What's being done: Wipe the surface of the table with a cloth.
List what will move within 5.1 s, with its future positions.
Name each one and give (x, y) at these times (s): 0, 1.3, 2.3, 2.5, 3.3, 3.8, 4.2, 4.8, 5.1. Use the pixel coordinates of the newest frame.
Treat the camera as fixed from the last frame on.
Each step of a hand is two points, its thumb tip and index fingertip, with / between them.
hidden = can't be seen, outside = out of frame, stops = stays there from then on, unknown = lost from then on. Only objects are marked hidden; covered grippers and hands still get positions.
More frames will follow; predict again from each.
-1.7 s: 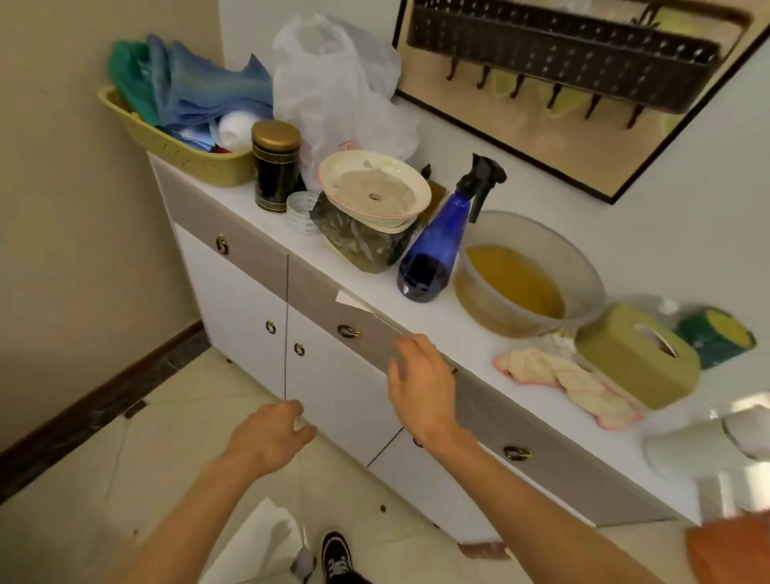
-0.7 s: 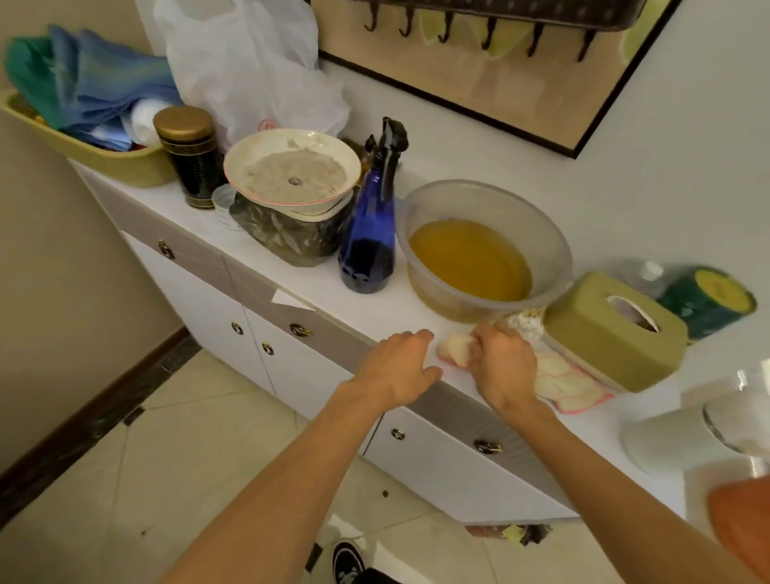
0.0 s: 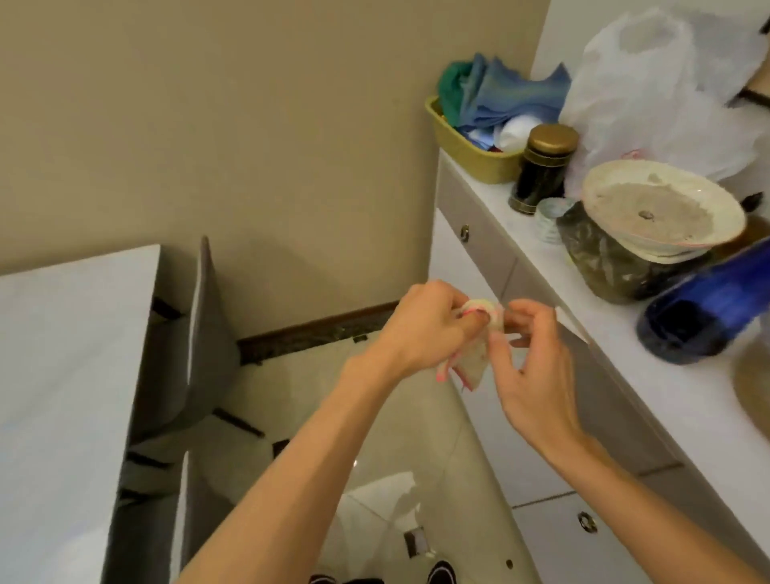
beige cloth with pink trim: (475, 343) outside outside outside outside outside outside outside outside
left hand: (478, 315)/(461, 342) outside outside outside outside outside outside outside outside
right hand: (490, 329)/(505, 308) outside outside outside outside outside outside outside outside

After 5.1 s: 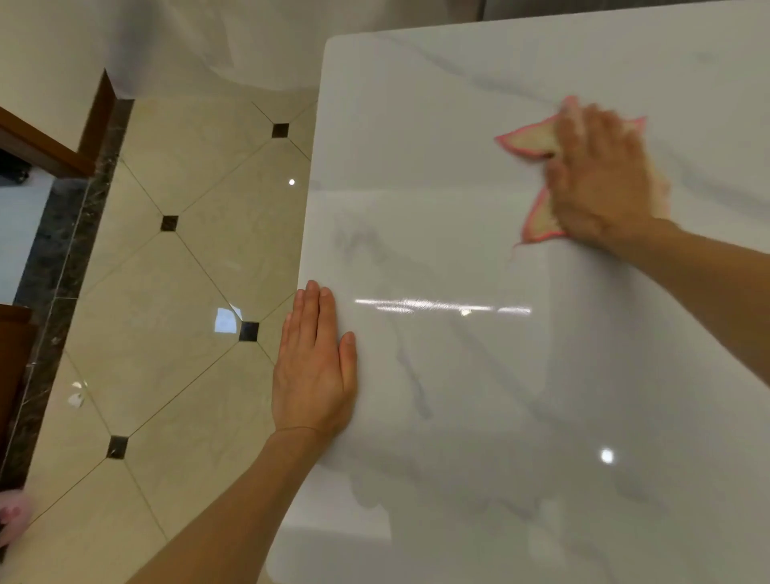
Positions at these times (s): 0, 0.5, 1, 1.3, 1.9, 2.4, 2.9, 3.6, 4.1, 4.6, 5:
beige cloth with pink trim: (590, 171) (590, 212) (451, 384) (456, 468) (584, 454) outside outside outside outside outside outside
left hand: (343, 332)/(320, 290) (340, 330)/(320, 292) (335, 332)/(318, 293) (336, 329)/(322, 292) (485, 374)/(465, 320) outside outside outside outside outside outside
right hand: (560, 163)/(575, 116) (523, 194)/(540, 156) (394, 396)/(408, 335) (376, 492)/(397, 424) (542, 470)/(547, 407) outside outside outside outside outside outside

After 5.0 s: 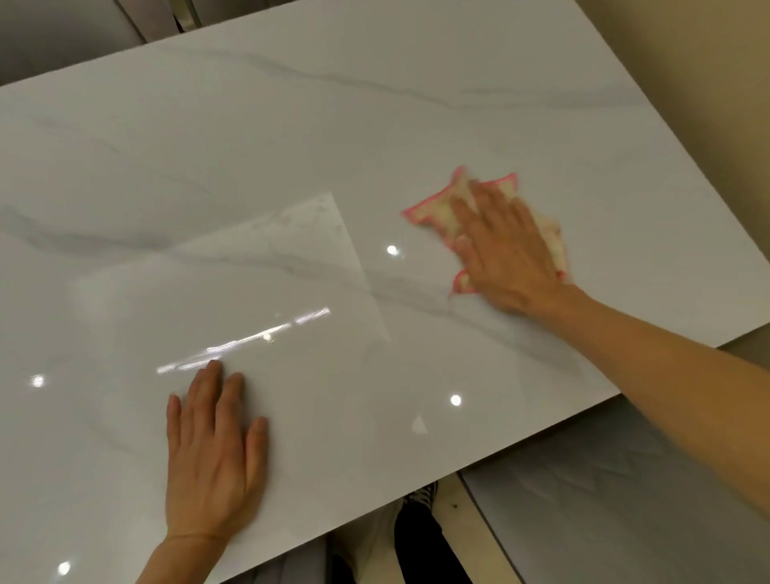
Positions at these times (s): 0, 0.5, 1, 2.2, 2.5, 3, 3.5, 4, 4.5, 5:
beige cloth with pink trim: (487, 235) (453, 189) (209, 282) (15, 464) outside outside outside outside outside outside
left hand: (256, 417)/(233, 378) (256, 413)/(235, 375) (254, 413)/(236, 373) outside outside outside outside outside outside outside
right hand: (458, 256)/(459, 202) (390, 175)/(410, 133) (155, 315)/(144, 262) outside outside outside outside outside outside outside

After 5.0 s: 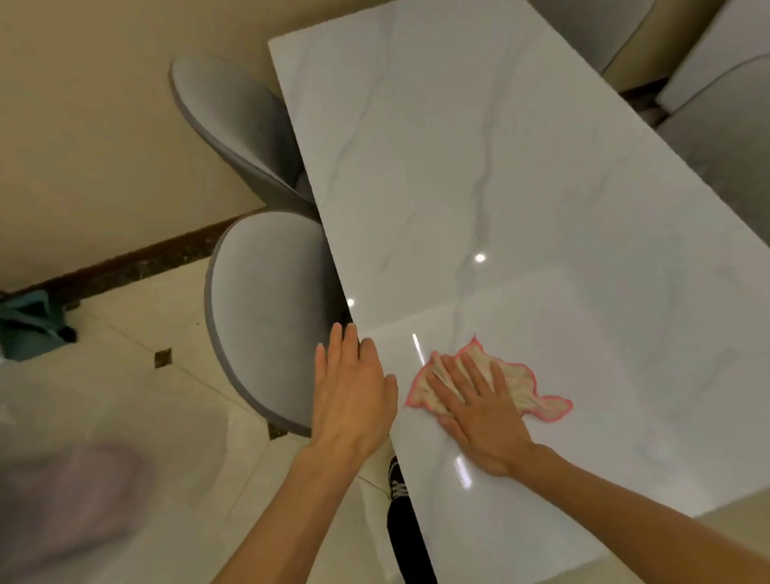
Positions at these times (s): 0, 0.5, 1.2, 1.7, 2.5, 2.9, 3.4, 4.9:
beige cloth with pink trim: (479, 385) (395, 257) (392, 318) (402, 263) (485, 278) (386, 143) (360, 97) (410, 116)
left hand: (387, 364)/(372, 336) (313, 264)/(301, 250) (279, 249)/(281, 247) (303, 230)/(312, 219) (317, 169)/(328, 175) (296, 118)/(298, 99) (293, 94)/(289, 73) (302, 78)/(297, 60)
right hand: (440, 413)/(433, 373) (358, 264)/(364, 237) (358, 318)/(379, 292) (366, 255)/(385, 233) (469, 247)/(500, 257) (363, 125)/(390, 125) (343, 92)/(361, 77) (395, 103)/(420, 99)

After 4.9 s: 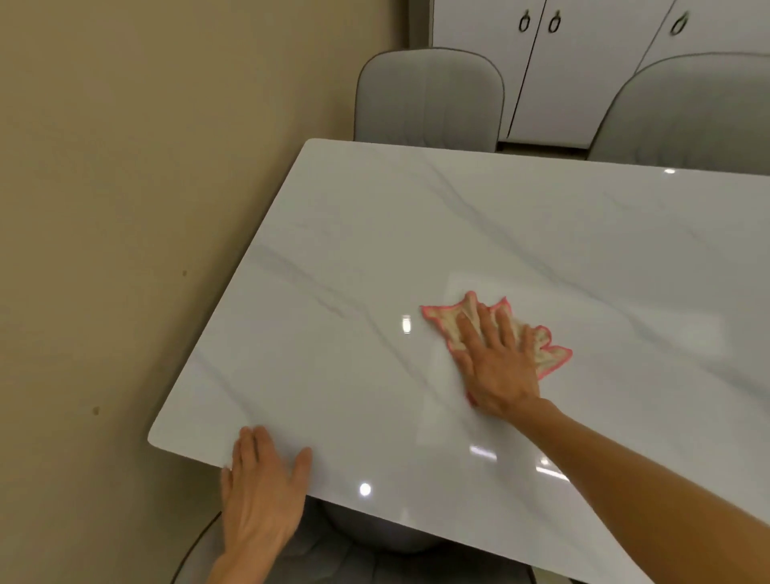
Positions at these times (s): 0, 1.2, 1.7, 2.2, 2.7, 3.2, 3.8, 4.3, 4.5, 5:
beige cloth with pink trim: (496, 343) outside outside outside outside outside outside outside outside outside
left hand: (304, 442)/(252, 422) outside/(742, 510) outside outside outside outside outside outside outside outside
right hand: (461, 345)/(466, 313) outside outside outside outside outside outside outside outside outside

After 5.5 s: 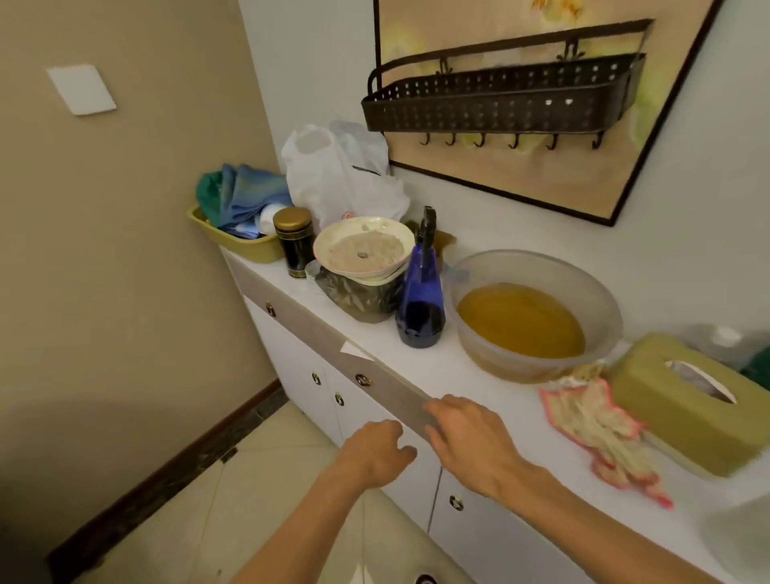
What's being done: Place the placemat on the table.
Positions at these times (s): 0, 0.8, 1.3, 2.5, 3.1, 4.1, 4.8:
blue striped placemat: (254, 193) (254, 193) (257, 178) (109, 202) (19, 301) outside hidden
left hand: (413, 444)/(398, 433) (234, 254)/(223, 258) (232, 206)/(223, 209) (47, 161)/(55, 177) outside unknown
right hand: (429, 422)/(428, 413) (251, 213)/(254, 216) (246, 197)/(253, 195) (117, 155)/(114, 158) outside/(20, 241) outside unknown

